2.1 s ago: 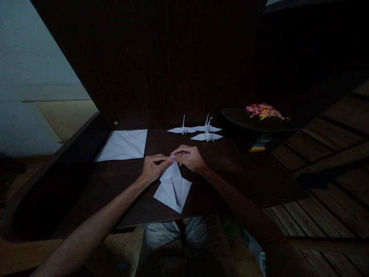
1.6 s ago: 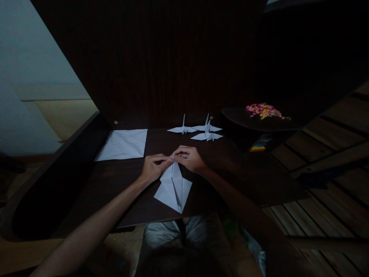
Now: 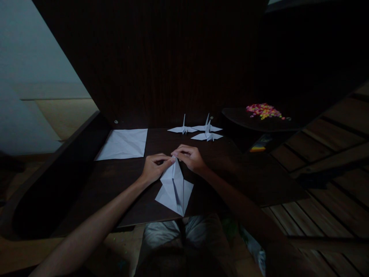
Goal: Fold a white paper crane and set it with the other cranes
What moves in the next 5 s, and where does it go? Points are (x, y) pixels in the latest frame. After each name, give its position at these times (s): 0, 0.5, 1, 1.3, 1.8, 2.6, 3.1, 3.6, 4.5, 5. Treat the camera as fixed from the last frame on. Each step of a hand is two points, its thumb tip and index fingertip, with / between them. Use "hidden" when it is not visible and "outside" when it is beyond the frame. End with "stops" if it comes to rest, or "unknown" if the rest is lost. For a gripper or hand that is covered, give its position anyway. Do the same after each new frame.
partly folded white origami paper: (175, 189) (173, 188) (172, 189) (172, 188) (173, 186) (176, 187) (180, 185) (178, 182) stops

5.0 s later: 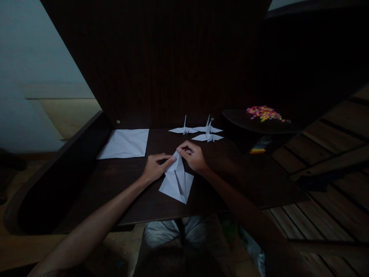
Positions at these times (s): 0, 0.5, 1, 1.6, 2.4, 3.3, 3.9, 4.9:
left hand: (175, 159)/(176, 159) (173, 158)/(173, 158) (173, 158)/(173, 157) (175, 162)/(174, 165) (173, 164)/(171, 165) (173, 160)/(172, 161) (176, 163)/(175, 162) (178, 165)/(175, 172)

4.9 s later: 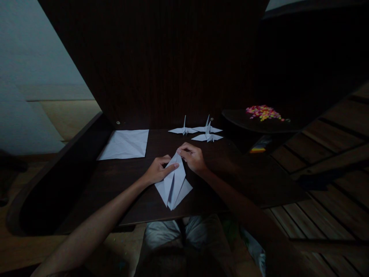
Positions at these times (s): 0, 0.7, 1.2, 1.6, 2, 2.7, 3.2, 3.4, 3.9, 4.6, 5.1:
partly folded white origami paper: (174, 182) (171, 169) (173, 172) (173, 172) (173, 172) (172, 172) (172, 172) (173, 173) (172, 171) (173, 168) (173, 168)
left hand: (178, 166)/(175, 172) (171, 156)/(171, 158) (171, 166)/(169, 166) (170, 168)/(163, 170) (170, 167)/(162, 168) (172, 164)/(168, 166) (172, 172)/(169, 166) (171, 172)/(171, 159) (171, 178)/(161, 160) (173, 177)/(172, 177) (171, 177)/(173, 175)
right hand: (178, 151)/(178, 154) (175, 155)/(175, 157) (176, 165)/(178, 165) (177, 166)/(179, 166) (176, 166)/(181, 167) (175, 166)/(180, 166) (175, 169)/(179, 166) (174, 169)/(179, 166) (176, 167)/(180, 165) (177, 164)/(183, 165) (177, 163)/(183, 164)

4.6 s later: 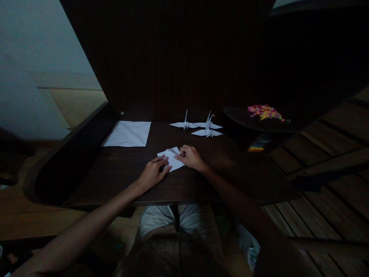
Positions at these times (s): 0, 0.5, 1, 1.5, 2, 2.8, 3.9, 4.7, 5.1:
partly folded white origami paper: (171, 159) (171, 159) (170, 160) (171, 159) (170, 159) (172, 158) (173, 159) (169, 148) (175, 151)
left hand: (170, 167)/(169, 168) (169, 167)/(171, 166) (167, 171)/(171, 165) (163, 175)/(174, 172) (170, 183)/(174, 173) (168, 166)/(171, 161) (166, 157)/(167, 150) (163, 151)/(163, 155) (161, 177)/(160, 182)
right hand: (176, 157)/(181, 158) (175, 155)/(181, 157) (173, 160)/(181, 157) (173, 160)/(181, 157) (172, 160)/(181, 157) (172, 159)/(181, 156) (174, 159)/(179, 155) (177, 148)/(185, 147) (183, 146)/(185, 147)

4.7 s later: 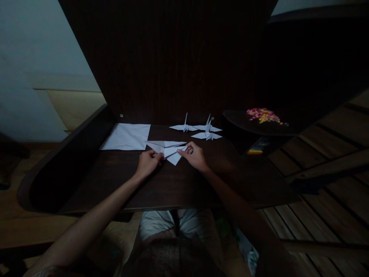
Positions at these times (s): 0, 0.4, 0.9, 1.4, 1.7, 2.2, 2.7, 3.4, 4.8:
partly folded white origami paper: (170, 151) (175, 154) (174, 158) (175, 158) (174, 163) (176, 171) (183, 174) (181, 173) (178, 170)
left hand: (163, 154)/(163, 158) (162, 182)/(160, 186) (170, 157)/(169, 154) (173, 153)/(171, 152) (175, 152)/(172, 153) (172, 153)/(171, 144) (172, 164)/(170, 165) (174, 163)/(173, 164) (172, 161)/(171, 160)
right hand: (177, 151)/(185, 150) (183, 149)/(185, 150) (181, 150)/(183, 152) (178, 152)/(180, 153) (177, 153)/(179, 153) (177, 159)/(177, 159) (178, 165)/(178, 165) stops

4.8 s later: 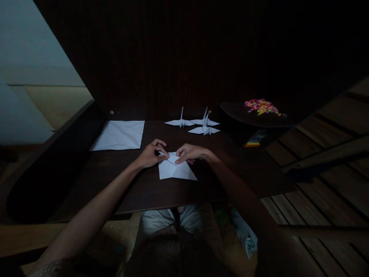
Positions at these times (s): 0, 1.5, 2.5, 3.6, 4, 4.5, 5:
partly folded white origami paper: (175, 167) (169, 160) (172, 163) (176, 168) (178, 169) (177, 168) (177, 163)
left hand: (169, 158)/(168, 157) (165, 145)/(163, 143) (166, 150)/(163, 147) (171, 157)/(168, 157) (170, 158)/(168, 157) (169, 154)/(168, 155) (164, 150)/(166, 149)
right hand: (176, 165)/(178, 162) (173, 160)/(176, 158) (172, 159)/(175, 159) (171, 160)/(173, 160) (172, 161)/(174, 161) (172, 159)/(175, 159) (177, 159)/(179, 156)

